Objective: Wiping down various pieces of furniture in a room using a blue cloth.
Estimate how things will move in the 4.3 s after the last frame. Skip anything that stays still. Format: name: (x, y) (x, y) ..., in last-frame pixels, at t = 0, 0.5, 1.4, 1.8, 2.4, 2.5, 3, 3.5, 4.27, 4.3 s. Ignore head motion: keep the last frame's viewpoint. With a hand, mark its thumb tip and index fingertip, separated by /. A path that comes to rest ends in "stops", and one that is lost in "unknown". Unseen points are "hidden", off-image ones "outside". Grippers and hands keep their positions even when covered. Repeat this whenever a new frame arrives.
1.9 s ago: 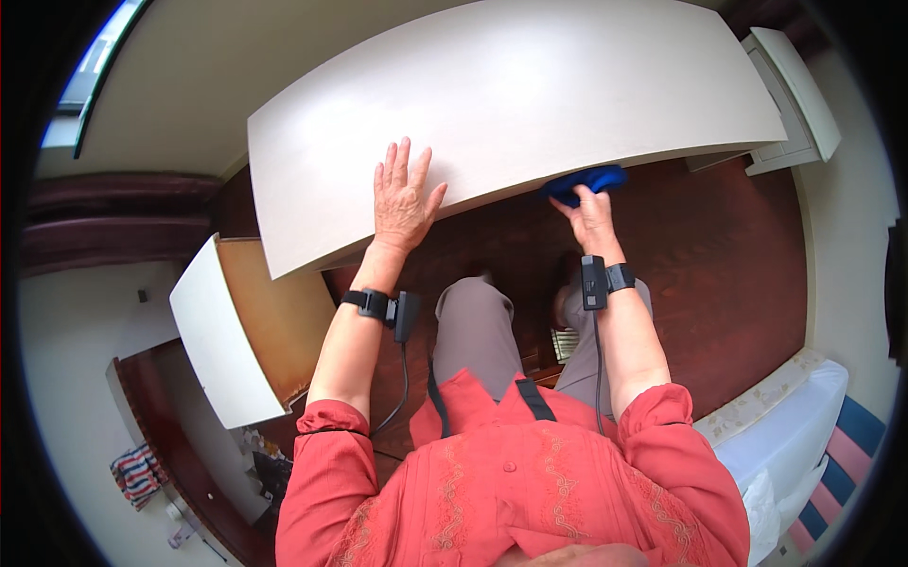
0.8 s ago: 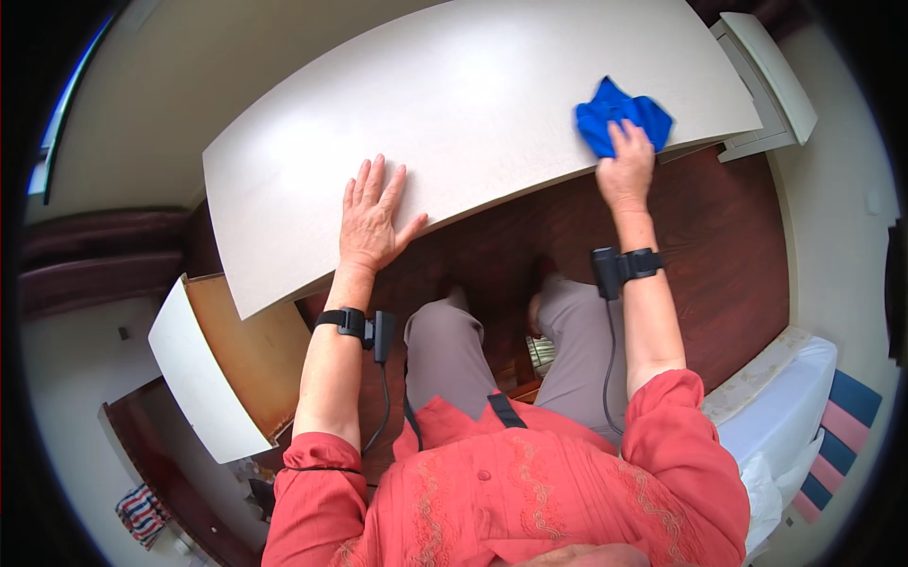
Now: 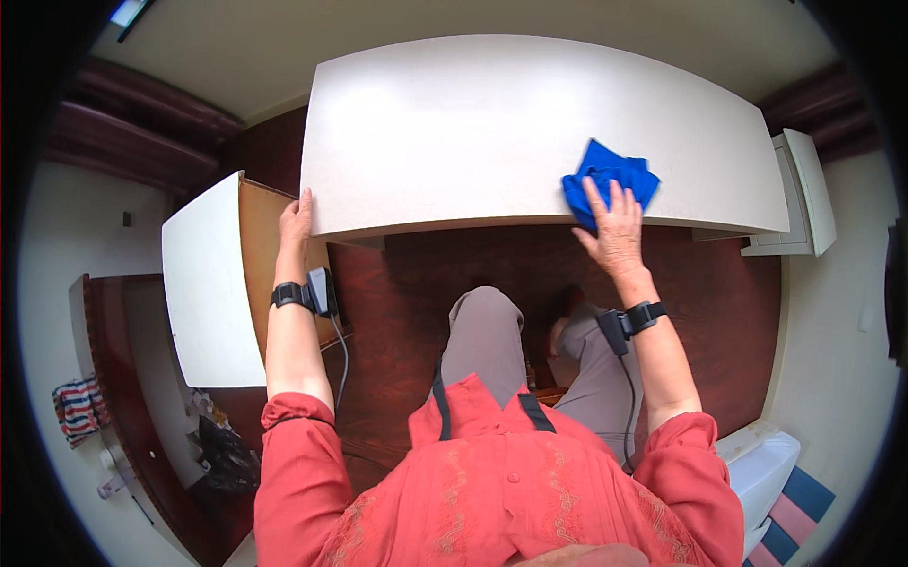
blue cloth: (610, 183) (598, 184) (441, 189) (426, 145) (363, 145) (360, 128) (415, 76) (602, 80) (434, 193) (432, 193)
left hand: (310, 189)/(287, 196) (331, 211)/(336, 218) (334, 243)/(354, 251) (342, 201)/(333, 199) (375, 191)/(341, 178) (384, 191)/(341, 175) (377, 198)/(341, 180) (386, 197)/(349, 175) stops
right hand: (579, 230)/(587, 178) (574, 228)/(576, 190) (442, 244)/(426, 217) (418, 190)/(409, 161) (366, 195)/(348, 169) (349, 175)/(337, 149) (392, 102)/(395, 77) (570, 78)/(585, 64) (435, 239)/(415, 201) (439, 243)/(416, 205)

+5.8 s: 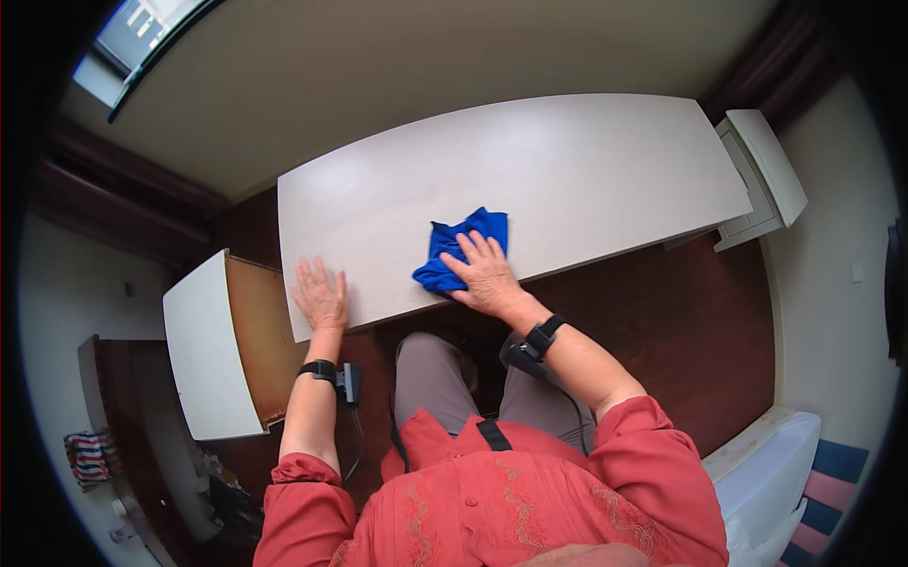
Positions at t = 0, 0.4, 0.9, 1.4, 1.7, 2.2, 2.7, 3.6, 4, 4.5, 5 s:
blue cloth: (463, 248) (536, 205) (542, 158) (338, 180) (399, 231) (520, 240) (578, 226) (449, 344) (547, 216) (518, 174) (495, 194)
left hand: (341, 275)/(316, 257) (340, 315)/(311, 277) unknown
right hand: (454, 291)/(447, 251) (517, 231)/(526, 196) (512, 165)/(525, 141) (316, 232)/(306, 189) (396, 286)/(379, 244) (503, 280)/(509, 242) (580, 221)/(580, 222) (467, 313)/(455, 319) (513, 246)/(534, 220) (516, 212)/(519, 171) (490, 206)/(499, 163)

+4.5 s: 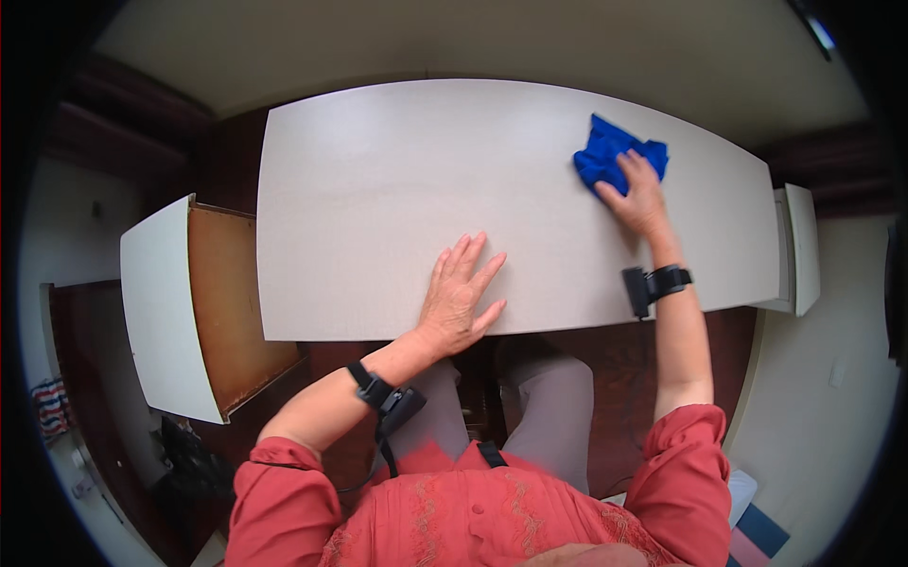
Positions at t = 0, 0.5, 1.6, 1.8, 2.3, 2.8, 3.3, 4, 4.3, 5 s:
blue cloth: (617, 156) (587, 156) (552, 247) (556, 264) (536, 284) (499, 212) (518, 239) (501, 226) (626, 268) (482, 236)
left hand: (494, 298)/(498, 253) (358, 180)/(327, 146) (420, 258)/(408, 218) (425, 281)/(412, 241) (489, 320)/(487, 281) (528, 337)/(535, 303) (513, 321)/(518, 288) (442, 268)/(431, 226) (416, 226)/(404, 183) (460, 195)/(459, 158)
right hand: (601, 185)/(620, 155) (577, 160)/(603, 136) (535, 257)/(558, 249) (535, 275)/(558, 268) (526, 261)/(533, 271) (480, 191)/(490, 203) (508, 259)/(527, 245) (482, 236)/(511, 227) (607, 268)/(630, 262) (526, 234)/(540, 212)

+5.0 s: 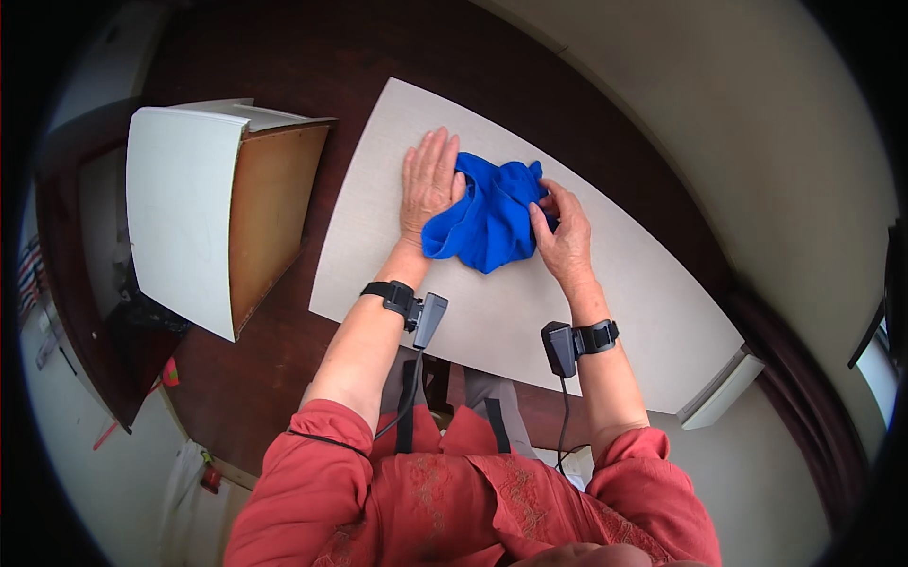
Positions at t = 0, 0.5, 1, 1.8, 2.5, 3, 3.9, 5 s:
blue cloth: (487, 213) (500, 220) (503, 164) (420, 222) (392, 184) (506, 193) (415, 212) (539, 192)
left hand: (460, 173)/(456, 136) (534, 263)/(534, 212) (517, 154)/(524, 145) (438, 213)/(432, 195) (398, 182)/(392, 167) (496, 206)/(523, 176) (411, 236)/(393, 205) (390, 199)/(364, 166)
right hand: (531, 207)/(544, 184) (561, 210)/(564, 183) (642, 219)/(649, 201) (632, 258)/(637, 238) (632, 262)/(640, 233) (632, 221)/(641, 207) (415, 250)/(397, 217) (489, 212)/(523, 164)

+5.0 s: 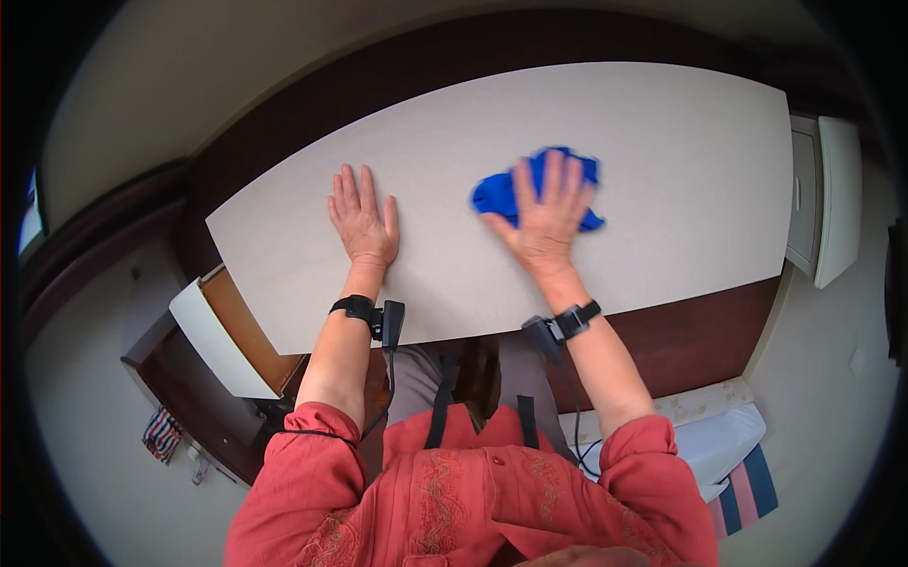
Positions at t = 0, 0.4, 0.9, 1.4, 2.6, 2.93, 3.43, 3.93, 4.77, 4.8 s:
blue cloth: (538, 191) (644, 87) (468, 86) (702, 95) (489, 180) (435, 311) (459, 194) (514, 31) (549, 51) (551, 45)
right hand: (488, 212)/(522, 163) (592, 59)/(632, 56) (409, 99)/(439, 70) (669, 80)/(704, 74) (471, 189)/(510, 168) (417, 308)/(436, 292) (437, 187)/(453, 183) outside (514, 68)/(572, 50) (523, 56)/(583, 40)

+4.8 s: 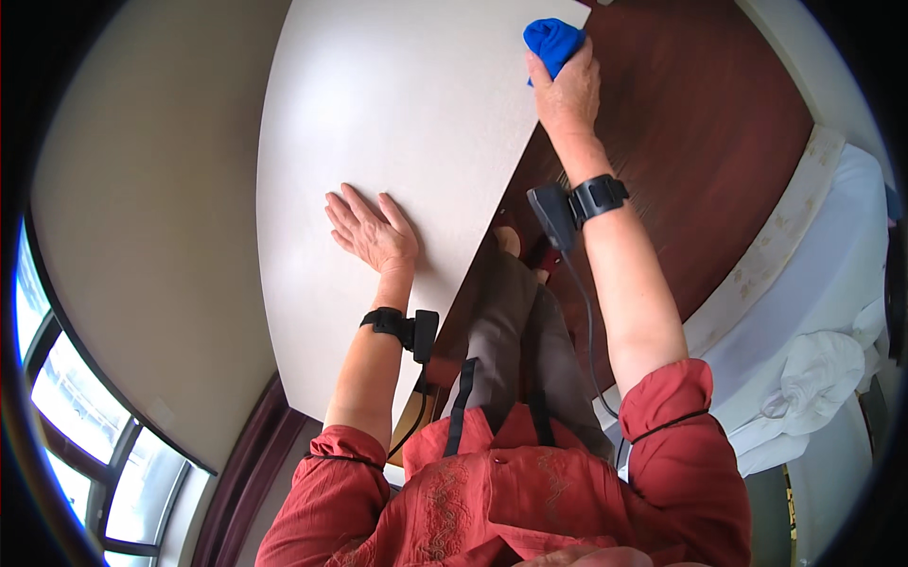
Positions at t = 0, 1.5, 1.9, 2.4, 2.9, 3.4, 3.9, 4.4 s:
blue cloth: (552, 45) (662, 284) (676, 228) (433, 173) (584, 176) (669, 147) (657, 194) (598, 171)
left hand: (383, 195)/(340, 188) (344, 217)/(306, 234) unknown
right hand: (524, 56)/(584, 40) (639, 260)/(671, 251) (646, 193)/(682, 187) (367, 179)/(394, 185) (560, 172)/(579, 179) (658, 128)/(677, 136) (662, 170)/(652, 177) (594, 154)/(601, 176)

